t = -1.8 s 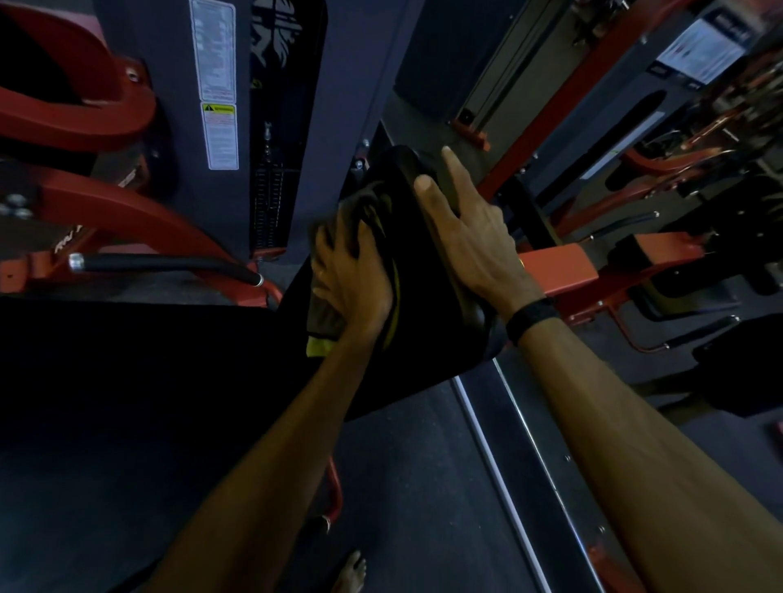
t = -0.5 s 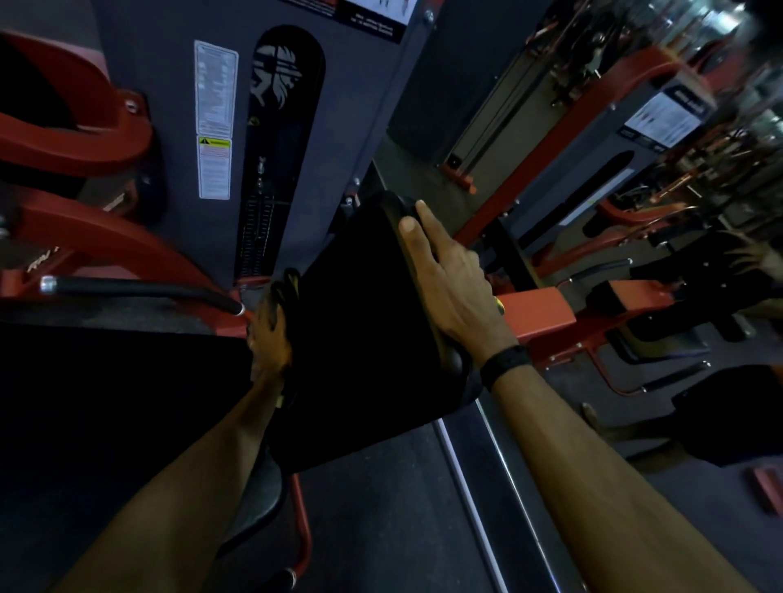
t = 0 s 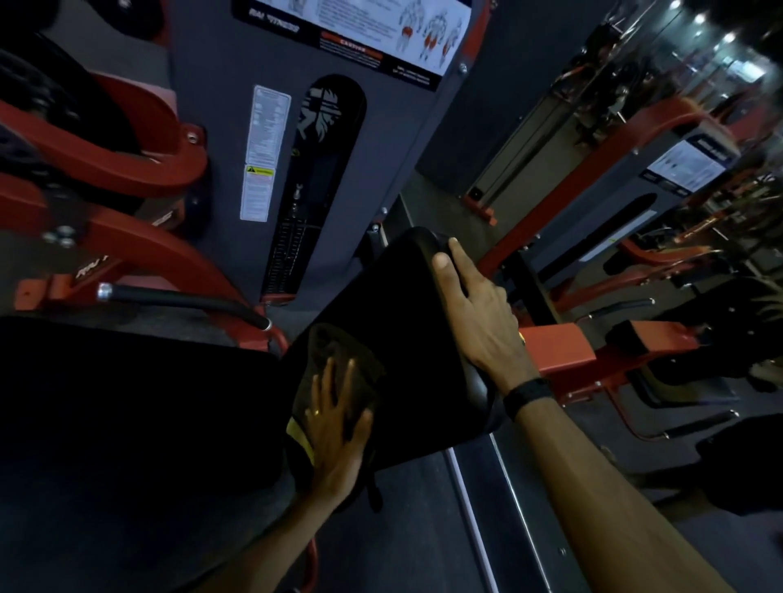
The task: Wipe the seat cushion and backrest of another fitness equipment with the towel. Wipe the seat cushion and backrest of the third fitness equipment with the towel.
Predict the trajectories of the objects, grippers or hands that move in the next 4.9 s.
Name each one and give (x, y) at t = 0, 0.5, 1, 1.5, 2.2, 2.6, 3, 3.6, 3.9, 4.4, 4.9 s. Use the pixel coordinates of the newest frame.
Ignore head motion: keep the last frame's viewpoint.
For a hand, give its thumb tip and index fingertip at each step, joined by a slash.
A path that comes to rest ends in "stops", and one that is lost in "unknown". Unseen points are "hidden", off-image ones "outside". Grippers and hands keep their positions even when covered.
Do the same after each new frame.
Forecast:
gray and green towel: (333, 401) (300, 351) (284, 421) (344, 418) (406, 278) (346, 312) (431, 357) (518, 411) (404, 548) hidden hidden
left hand: (367, 405)/(344, 361) (298, 336)/(294, 338) (296, 414)/(283, 415) (369, 412)/(338, 408) (431, 256)/(389, 243) (357, 292)/(329, 292) (465, 334)/(423, 322) (589, 442)/(470, 301) outside/(216, 440) unknown
right hand: (442, 253)/(454, 232) (433, 255)/(450, 232) (429, 258)/(450, 233) (446, 252)/(451, 235) (515, 250)/(471, 244) (488, 243)/(472, 232) (528, 268)/(498, 251) (539, 318)/(534, 271) (374, 441)/(356, 375) unknown

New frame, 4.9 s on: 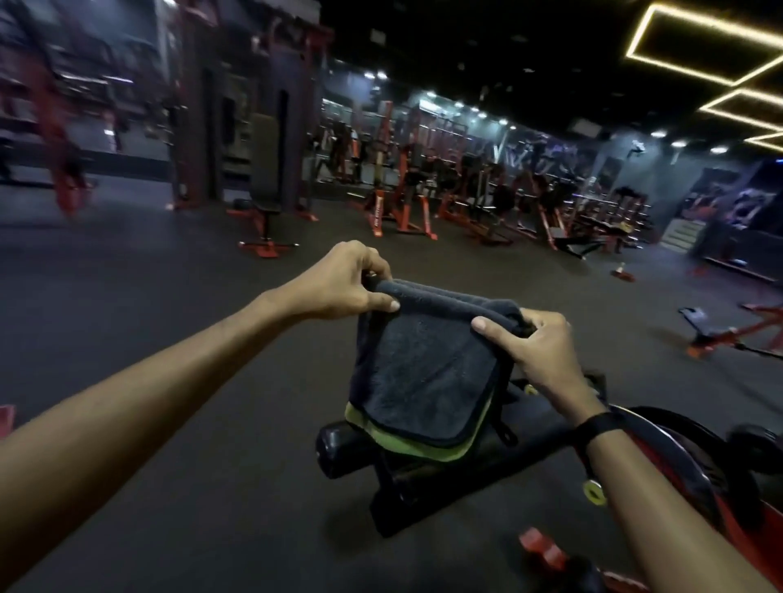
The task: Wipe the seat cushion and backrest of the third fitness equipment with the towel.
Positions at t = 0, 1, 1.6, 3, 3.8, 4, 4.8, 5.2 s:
gray and green towel: (432, 369) (330, 229) (305, 183) (381, 155) (435, 163) (429, 171) (440, 169) (433, 158)
left hand: (399, 305)/(387, 299) (294, 194)/(269, 189) (279, 157)/(272, 151) (374, 139)/(371, 137) (428, 151)/(426, 149) (422, 157)/(420, 155) (433, 157)/(433, 156) (426, 150)/(425, 148)
right hand: (476, 320)/(490, 335) (348, 187)/(354, 198) (322, 155)/(328, 152) (400, 150)/(398, 148) (450, 153)/(449, 153) (441, 161)/(440, 160) (451, 159)/(451, 158) (442, 153)/(441, 151)

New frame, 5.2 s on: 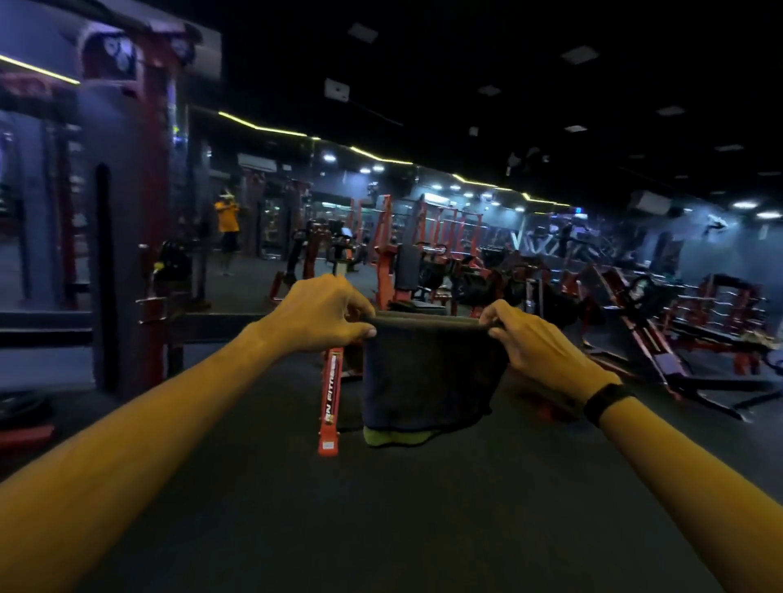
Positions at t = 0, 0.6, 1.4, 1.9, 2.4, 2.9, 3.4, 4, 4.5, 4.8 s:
gray and green towel: (431, 377) (416, 307) (451, 293) (439, 288) (426, 298) (422, 300) (412, 300) (414, 301) (424, 303) (431, 301)
left hand: (375, 329)/(374, 318) (387, 291)/(386, 287) (433, 281)/(432, 279) (425, 273)/(423, 273) (413, 290)/(400, 285) (421, 290)/(411, 289) (417, 292)/(410, 293) stops
right hand: (492, 334)/(486, 327) (444, 293)/(439, 289) (471, 283)/(468, 281) (451, 273)/(448, 271) (421, 293)/(421, 288) (413, 301)/(412, 298) (404, 297)/(404, 296) (409, 296)/(409, 296) (422, 299)/(419, 302) (432, 302)/(432, 299)

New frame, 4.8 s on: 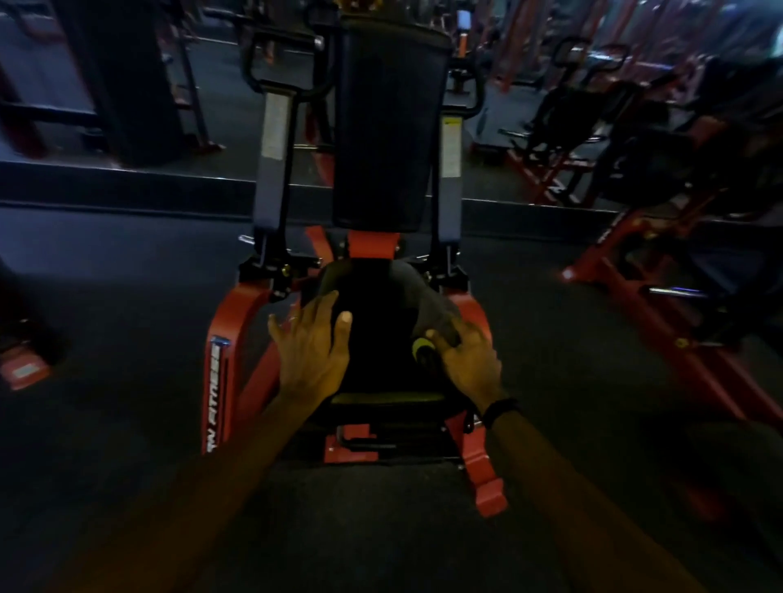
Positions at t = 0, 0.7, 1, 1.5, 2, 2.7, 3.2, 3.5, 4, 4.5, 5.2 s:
gray and green towel: (431, 320) (389, 388) (349, 384) (329, 314) (340, 269) (366, 270) (386, 275) (391, 269) (398, 276) (416, 295) (386, 388)
left hand: (344, 312)/(334, 300) (210, 324)/(223, 307) (221, 314)/(236, 296) (245, 275)/(247, 261) (283, 247)/(283, 239) (316, 248)/(305, 241) (327, 250)/(314, 242) (336, 260)/(319, 247) (348, 269)/(331, 264) (338, 269)/(335, 282) (274, 312)/(289, 315)
right hand: (429, 332)/(444, 308) (342, 439)/(340, 353) (280, 425)/(303, 351) (277, 321)/(288, 299) (297, 275)/(305, 270) (335, 255)/(342, 247) (367, 265)/(376, 251) (371, 247)/(380, 253) (385, 255)/(394, 256) (404, 279)/(422, 270) (337, 414)/(357, 367)

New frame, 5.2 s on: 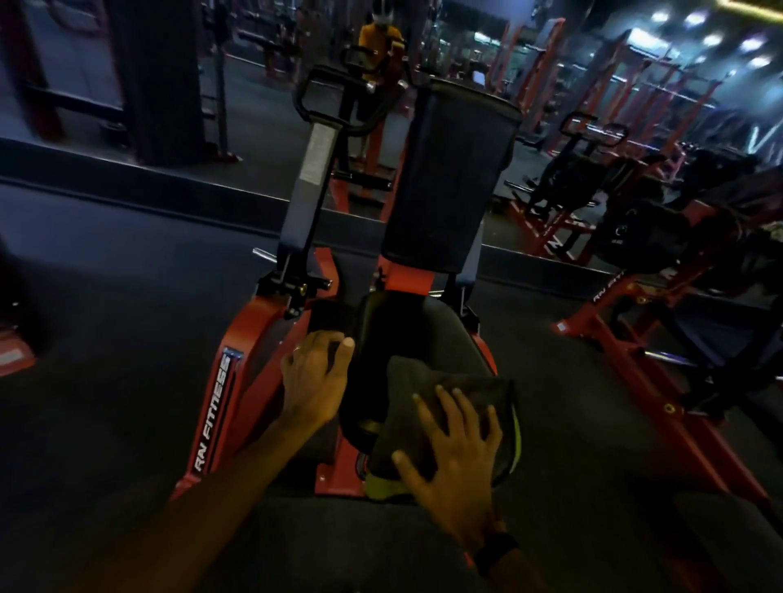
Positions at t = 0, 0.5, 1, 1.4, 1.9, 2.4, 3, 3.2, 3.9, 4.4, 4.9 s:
gray and green towel: (443, 428) (400, 429) (387, 421) (381, 310) (428, 311) (415, 319) (450, 337) (417, 364) (452, 356) (469, 353) (467, 361)
left hand: (345, 339)/(347, 342) (305, 331)/(315, 338) (309, 311)/(317, 309) (343, 311)/(355, 298) (367, 321)/(353, 305) (365, 324)/(357, 303) (361, 324)/(349, 302) (362, 324)/(348, 302) (360, 311)/(352, 292) (385, 339)/(380, 313) (387, 344)/(385, 316)
right hand: (395, 449)/(412, 402) (344, 461)/(346, 403) (322, 444)/(313, 409) (351, 303)/(355, 303) (408, 288)/(412, 286) (382, 311)/(390, 299) (422, 315)/(435, 311) (361, 362)/(366, 344) (402, 342)/(421, 338) (438, 333)/(449, 325) (442, 343)/(450, 334)

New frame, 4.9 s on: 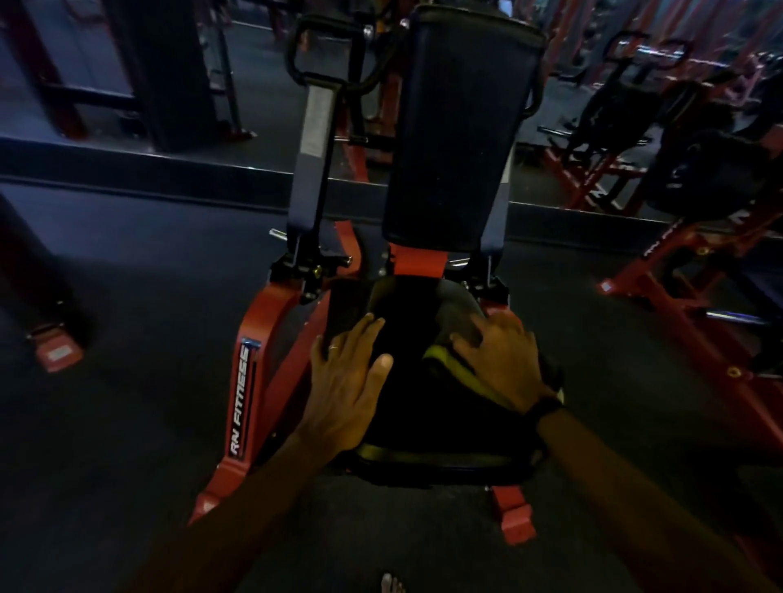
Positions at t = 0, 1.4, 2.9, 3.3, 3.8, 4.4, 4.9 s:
gray and green towel: (487, 357) (491, 369) (642, 65) (445, 58) (492, 59) (465, 198) (464, 186)
left hand: (381, 353)/(382, 316) (367, 345)/(340, 303) (418, 97)/(402, 60) outside outside outside/(472, 2) outside/(469, 1)
right hand: (455, 338)/(467, 325) (457, 346)/(470, 340) outside (386, 30)/(413, 9) outside (502, 142)/(514, 158) (471, 158)/(509, 164)

